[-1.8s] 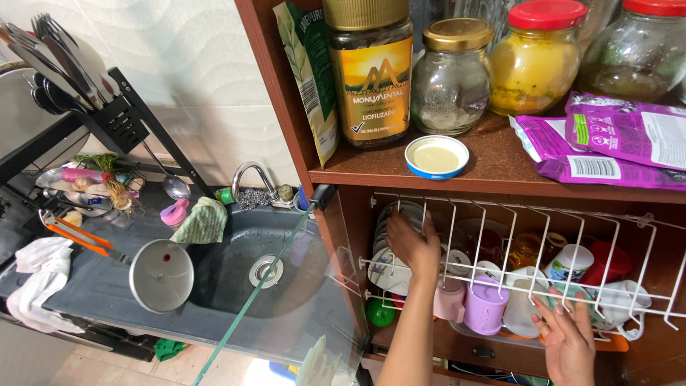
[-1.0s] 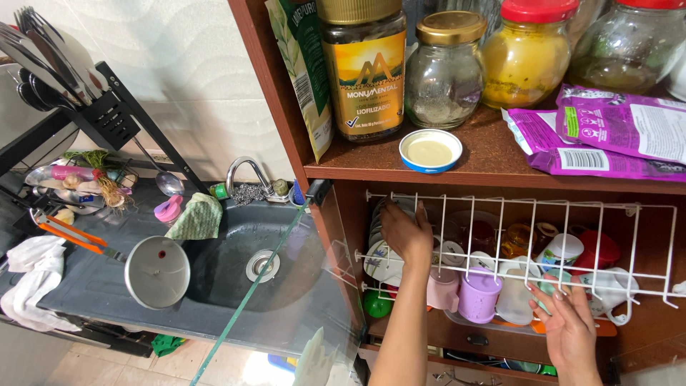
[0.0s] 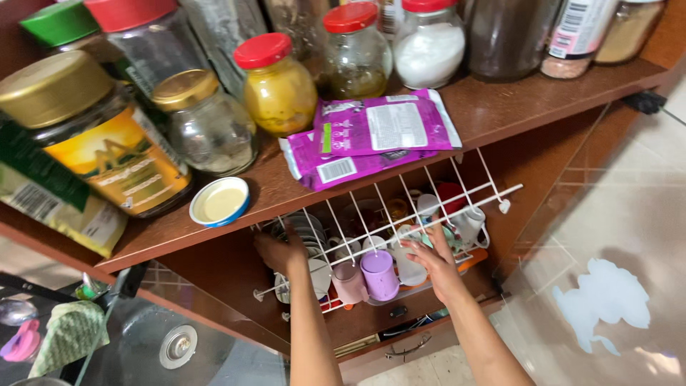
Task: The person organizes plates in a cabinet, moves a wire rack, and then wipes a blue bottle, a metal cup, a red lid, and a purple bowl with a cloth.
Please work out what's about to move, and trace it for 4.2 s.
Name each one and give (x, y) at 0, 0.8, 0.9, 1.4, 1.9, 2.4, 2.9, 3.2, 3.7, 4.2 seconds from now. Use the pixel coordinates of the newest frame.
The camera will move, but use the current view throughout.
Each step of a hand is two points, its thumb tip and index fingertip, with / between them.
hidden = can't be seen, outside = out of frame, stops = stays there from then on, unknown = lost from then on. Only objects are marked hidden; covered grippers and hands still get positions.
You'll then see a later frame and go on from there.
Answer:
left hand: (287, 224)/(259, 228) (295, 225)/(261, 229) (294, 226)/(261, 229) (297, 224)/(265, 229) (297, 229)/(264, 231) (294, 225)/(262, 227) (299, 226)/(263, 228) (284, 275)/(270, 281) (269, 294)/(271, 286) (271, 292)/(274, 285)
right hand: (415, 246)/(436, 215) (422, 242)/(436, 228) (424, 240)/(437, 227) (423, 236)/(434, 225) (422, 242)/(431, 230) (424, 238)/(431, 225) (422, 240)/(428, 226) (418, 243)/(421, 228) (421, 240)/(420, 231) (419, 237)/(414, 235)

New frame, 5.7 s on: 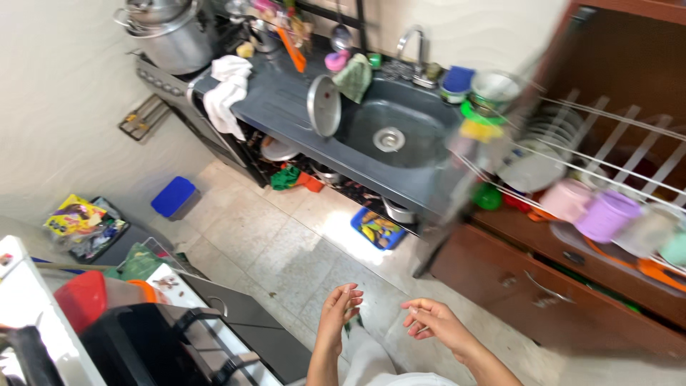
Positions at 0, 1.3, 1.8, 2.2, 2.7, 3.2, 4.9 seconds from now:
white cloth: (227, 91) (227, 91) (227, 91) (227, 91) (232, 86) (201, 53) hidden
left hand: (347, 286)/(356, 286) (198, 172)/(206, 175) (175, 126)/(183, 129) (176, 99)/(183, 101) (175, 76)/(182, 80) (150, 52)/(170, 60) outside
right hand: (411, 309)/(400, 308) (260, 137)/(257, 140) (220, 82)/(219, 81) (217, 73)/(228, 55) (210, 100)/(200, 94) (183, 59)/(189, 55) unknown

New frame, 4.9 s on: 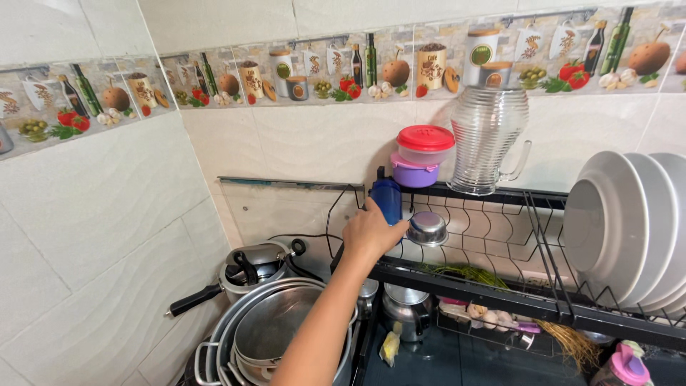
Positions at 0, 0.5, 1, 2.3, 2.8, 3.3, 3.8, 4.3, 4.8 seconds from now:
white cloth: hidden (453, 380) outside outside outside outside outside outside outside
blue bottle: (385, 203) (370, 287) outside outside outside outside outside outside outside
left hand: (402, 222)/(365, 199) (390, 332)/(342, 275) outside outside outside outside outside outside outside

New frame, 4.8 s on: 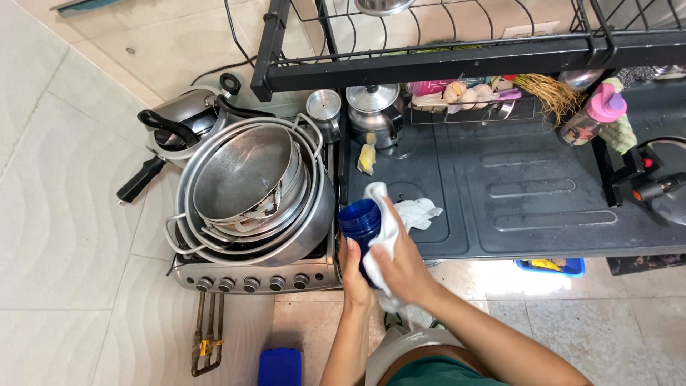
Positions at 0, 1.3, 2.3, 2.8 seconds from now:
white cloth: (392, 234) (412, 239) (436, 260) (442, 274)
blue bottle: (363, 236) (380, 246) (418, 243) (503, 224)
left hand: (350, 238)/(354, 218) (396, 250)/(360, 224) (444, 259)/(389, 222) (510, 245)/(498, 203)
right hand: (370, 244)/(376, 203) (395, 237)/(365, 248) (447, 243)/(433, 259) (508, 272)/(494, 291)

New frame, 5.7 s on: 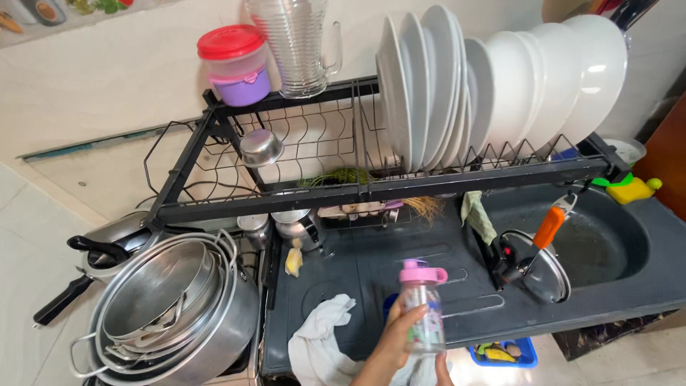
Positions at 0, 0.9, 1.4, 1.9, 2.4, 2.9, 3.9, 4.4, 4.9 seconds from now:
white cloth: (332, 348) (341, 329) (349, 327) (322, 341) (317, 356) (309, 344) (336, 341) (312, 324) (323, 329)
clear bottle with pink lid: (422, 308) (303, 327) (293, 336) (287, 325) (294, 334) (276, 335) (266, 352) (232, 362) (292, 354)
left hand: (425, 312)/(418, 296) (331, 354)/(293, 310) (300, 356)/(298, 313) (272, 332)/(283, 313) (279, 322)/(298, 313) (291, 342)/(278, 317) (302, 364)/(276, 327) (269, 370)/(234, 338) (295, 340)/(287, 333)
right hand: (441, 348)/(412, 332) (326, 307)/(332, 316) (331, 315)/(328, 312) (303, 337)/(302, 331) (299, 330)/(314, 306) (288, 336)/(290, 316) (322, 337)/(326, 328) (294, 306)/(296, 314) (362, 336)/(377, 338)

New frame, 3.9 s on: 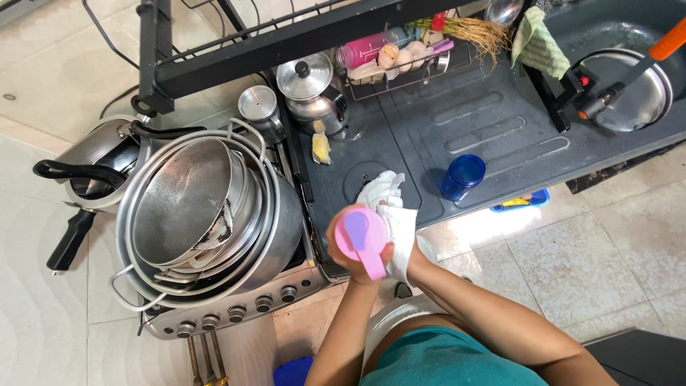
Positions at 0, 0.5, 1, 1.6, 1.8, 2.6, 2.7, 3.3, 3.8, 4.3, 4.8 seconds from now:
white cloth: (392, 217) (369, 204) (381, 207) (381, 207) (381, 207) hidden hidden hidden hidden hidden hidden
blue bottle: (462, 177) (462, 177) (462, 177) (489, 178) (554, 183) outside outside outside outside outside outside
clear bottle with pink lid: (360, 240) (323, 258) (368, 238) (427, 229) (474, 222) outside outside outside outside outside outside
left hand: (399, 244)/(350, 212) (361, 258)/(306, 234) (366, 222)/(348, 219) (410, 199)/(427, 205) (463, 190)/(480, 201) outside outside outside outside outside outside
right hand: (385, 215)/(384, 206) (353, 188)/(354, 197) (435, 205)/(456, 203) (463, 195)/(495, 169) (522, 205)/(553, 181) outside outside outside outside outside outside

